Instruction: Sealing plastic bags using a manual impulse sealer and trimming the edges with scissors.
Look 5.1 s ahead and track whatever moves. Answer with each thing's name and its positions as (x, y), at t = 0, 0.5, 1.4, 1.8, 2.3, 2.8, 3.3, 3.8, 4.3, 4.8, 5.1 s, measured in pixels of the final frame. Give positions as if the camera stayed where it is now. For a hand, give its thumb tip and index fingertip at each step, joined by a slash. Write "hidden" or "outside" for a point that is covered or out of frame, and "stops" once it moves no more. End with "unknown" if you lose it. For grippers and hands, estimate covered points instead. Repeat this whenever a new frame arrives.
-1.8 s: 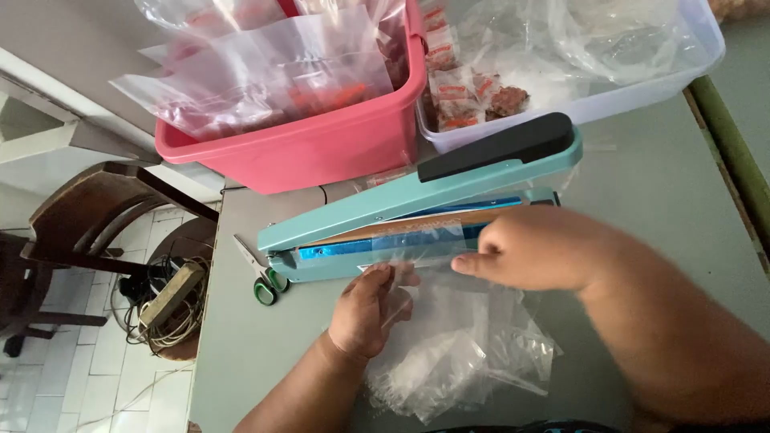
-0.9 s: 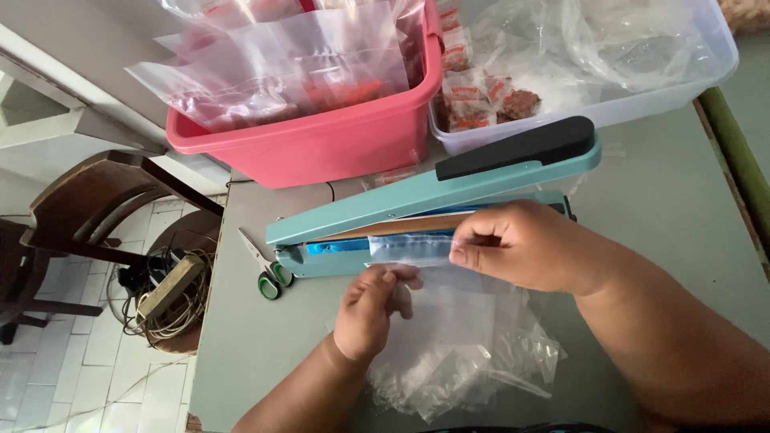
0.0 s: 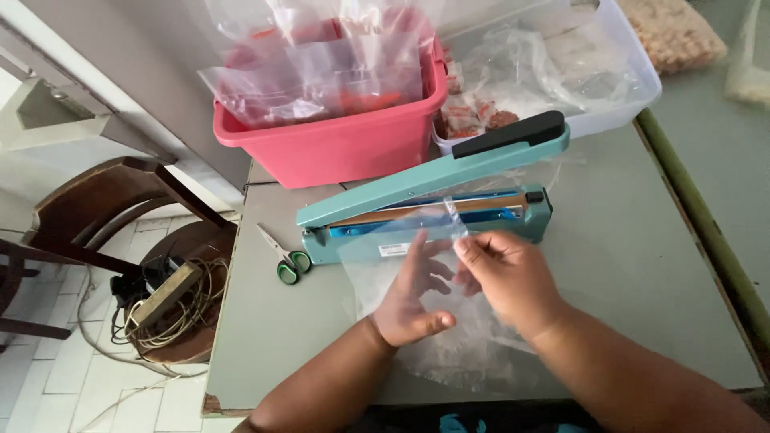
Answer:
clear plastic bag: (403, 262) (354, 232) (380, 222) (368, 239) (375, 235) (347, 239) (336, 250) (350, 242) (363, 298) (354, 260) (353, 247)
green-handled scissors: (286, 256) (286, 256) (286, 256) (280, 262) (278, 318) (422, 271) (462, 293) (434, 285) stops
left hand: (451, 318)/(422, 231) (399, 249)/(398, 244) (402, 235)/(407, 233) (375, 238)/(395, 229) (418, 238)/(416, 233) (400, 248)/(389, 259) (396, 250)/(391, 255) (402, 252)/(405, 262) (379, 281)/(387, 271) (409, 260)/(399, 264) (411, 259)/(417, 275)
right hand: (459, 241)/(455, 248) outside/(538, 427) (274, 319)/(280, 310) (276, 308)/(283, 297) (296, 320)/(305, 320) (434, 294)/(422, 285) (455, 307)/(439, 275) (432, 325)/(425, 293) (435, 330)/(428, 292) stops

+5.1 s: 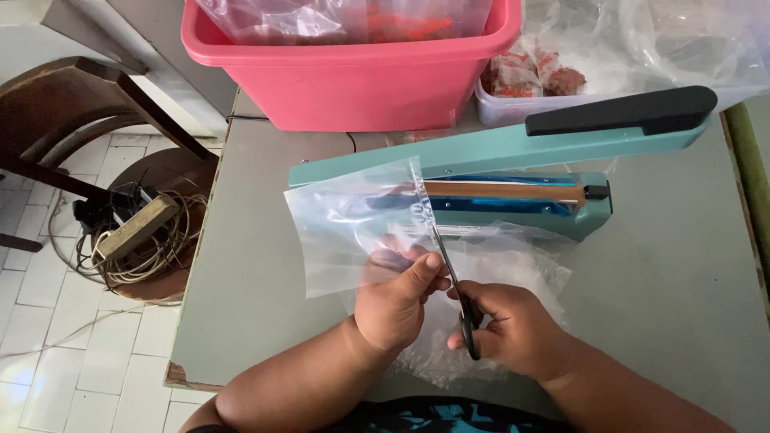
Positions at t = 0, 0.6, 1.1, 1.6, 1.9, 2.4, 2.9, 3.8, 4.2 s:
clear plastic bag: (361, 229) (373, 241) (395, 233) (383, 238) (375, 243) (383, 247) (383, 242) (391, 254) (399, 256)
green-handled scissors: (456, 286) (462, 284) (490, 290) (463, 290) (456, 291) (461, 293) stops
left hand: (435, 258)/(438, 275) (448, 273)/(425, 267) (444, 324)/(409, 209) (430, 266)/(409, 224) (424, 252)/(411, 257) (438, 265)/(419, 257) (436, 268)/(413, 247) (427, 257)/(435, 277) (439, 265)/(438, 282)
right hand: (449, 342)/(446, 298) (454, 339)/(442, 283) (476, 338)/(472, 293) (461, 345)/(458, 303) (458, 347)/(454, 312) (467, 354)/(458, 309) stops

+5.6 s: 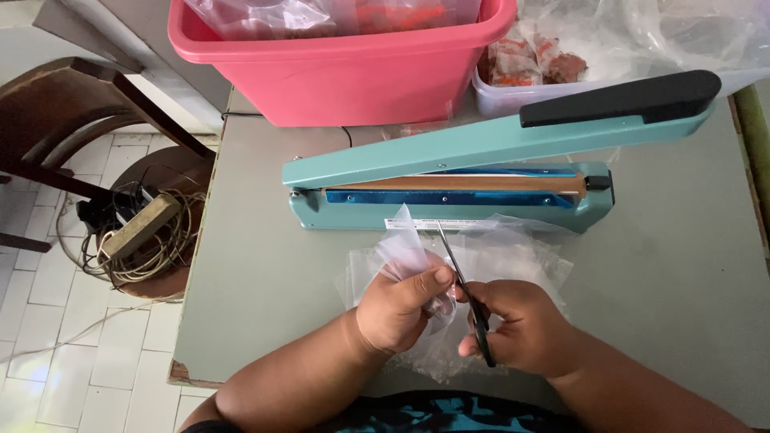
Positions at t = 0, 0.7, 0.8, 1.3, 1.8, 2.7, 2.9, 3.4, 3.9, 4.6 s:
clear plastic bag: (407, 256) (406, 254) (408, 253) (408, 255) (419, 257) (424, 258) (421, 255) (372, 220) (464, 276) (500, 284)
green-handled scissors: (463, 286) (465, 292) (463, 290) (477, 286) (471, 287) (477, 290) (492, 294) (481, 292) (473, 318) (460, 321)
left hand: (448, 272)/(454, 288) (451, 274)/(452, 293) (451, 274)/(453, 291) (450, 274)/(456, 290) (462, 282)/(464, 299) (466, 288)/(465, 300) (462, 278)/(457, 290) (402, 241)/(389, 219) (445, 260)/(425, 227) (431, 255)/(448, 228)
right hand: (462, 350)/(449, 298) (458, 348)/(445, 306) (459, 346)/(447, 299) (472, 353)/(460, 301) (468, 355)/(457, 300) (476, 363)/(462, 303) (477, 344)/(486, 324) (491, 325)/(485, 288) (492, 340)/(481, 311) (543, 253)/(536, 287)

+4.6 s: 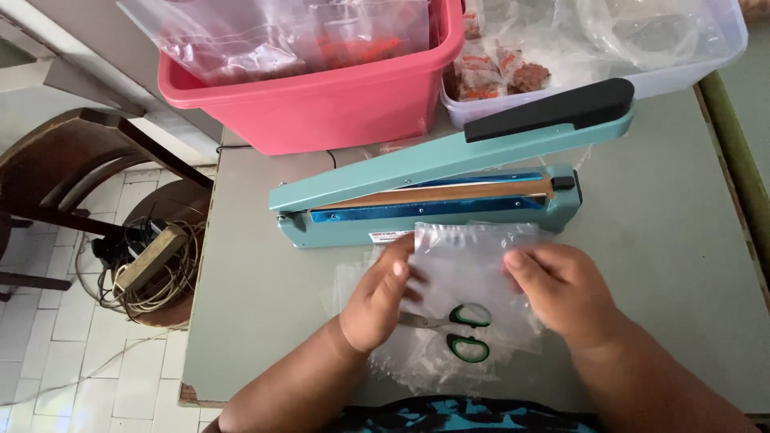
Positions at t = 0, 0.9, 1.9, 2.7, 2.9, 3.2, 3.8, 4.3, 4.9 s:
clear plastic bag: (472, 286) (430, 253) (424, 245) (421, 246) stops
teal impulse sealer: (436, 184) (436, 184) (430, 191) (427, 196) stops
left hand: (400, 264)/(423, 237) (394, 233)/(424, 231) (391, 248)/(420, 234) (391, 254)/(411, 260) (390, 254)/(415, 255) (388, 253)/(413, 248) (386, 248)/(409, 245) (386, 240)/(412, 240) (382, 230)/(405, 236)
right hand: (509, 254)/(508, 287) (568, 181)/(605, 131) (525, 169)/(543, 135) (527, 176)/(544, 153) (528, 177)/(546, 153) (528, 180)/(542, 155) (530, 182)/(547, 156) (532, 180)/(548, 166) (532, 185)/(550, 169)

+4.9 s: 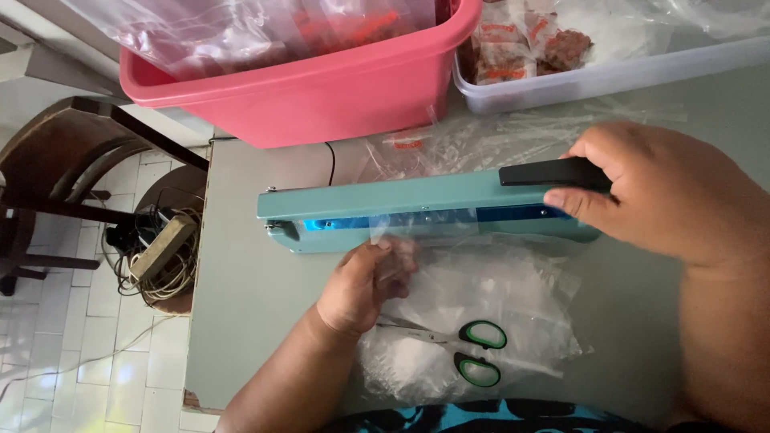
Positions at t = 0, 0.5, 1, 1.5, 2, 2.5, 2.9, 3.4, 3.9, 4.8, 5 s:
clear plastic bag: (426, 265) (424, 266) (424, 264) (423, 265) (423, 263) (424, 257) (425, 258) (426, 261) (438, 305) (291, 272) (285, 312)
teal impulse sealer: (433, 206) (431, 207) (433, 207) (432, 208) (429, 206) (440, 200) (448, 191) stops
left hand: (382, 241)/(408, 245) (387, 244)/(412, 247) (389, 248)/(411, 249) (388, 246)/(411, 245) (387, 245)/(405, 244) (390, 248)/(408, 255) (385, 238)/(395, 247) (386, 242)/(406, 250) (323, 283)/(405, 271) (375, 264)/(370, 264) (384, 281)/(373, 281)
right hand: (560, 196)/(583, 174) (570, 207)/(581, 171) (570, 208)/(581, 173) (567, 208)/(576, 169) (566, 205)/(586, 178) (566, 168)/(596, 120) (490, 234)/(547, 263) (476, 235)/(503, 261) (481, 248)/(491, 263) (476, 393)/(462, 353) (477, 370)/(458, 350)

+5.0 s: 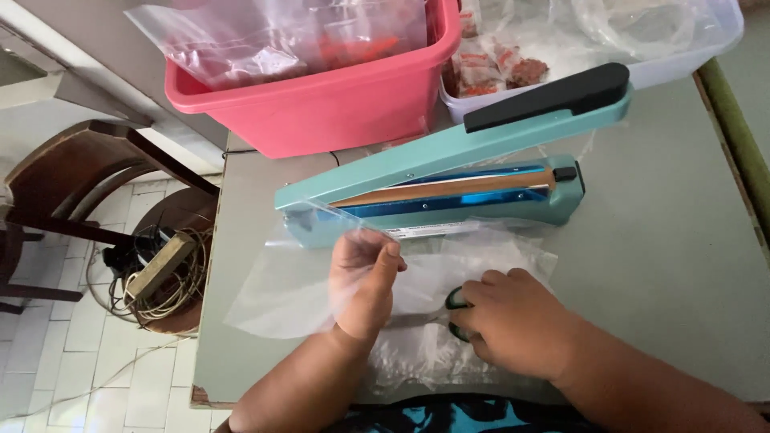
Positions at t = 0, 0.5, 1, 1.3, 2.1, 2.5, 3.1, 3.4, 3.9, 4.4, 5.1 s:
clear plastic bag: (307, 274) (297, 254) (306, 265) (314, 263) (321, 263) (318, 265) (326, 266) (327, 265) (333, 251) (354, 242) (427, 244)
green-handled scissors: (443, 316) (454, 313) (457, 288) (439, 287) (436, 288) (436, 287) (435, 288) (433, 287) (454, 272) (450, 275) (467, 302)
left hand: (391, 246)/(382, 248) (383, 245)/(380, 244) (386, 260)/(386, 259) (399, 264)/(393, 264) (404, 269)/(398, 269) (403, 267)/(398, 267) (409, 271)/(406, 270) (410, 274)/(405, 270) (410, 273)/(408, 255) (405, 269)/(420, 263) (415, 269)/(433, 278)
right hand: (473, 338)/(455, 323) (481, 334)/(457, 301) (466, 339)/(445, 282) (457, 345)/(436, 292) (451, 349)/(436, 297) (444, 344)/(430, 299) (443, 347)/(432, 299) (442, 347)/(432, 302) (452, 323)/(446, 272) (454, 333)/(437, 278) (484, 339)/(496, 336)

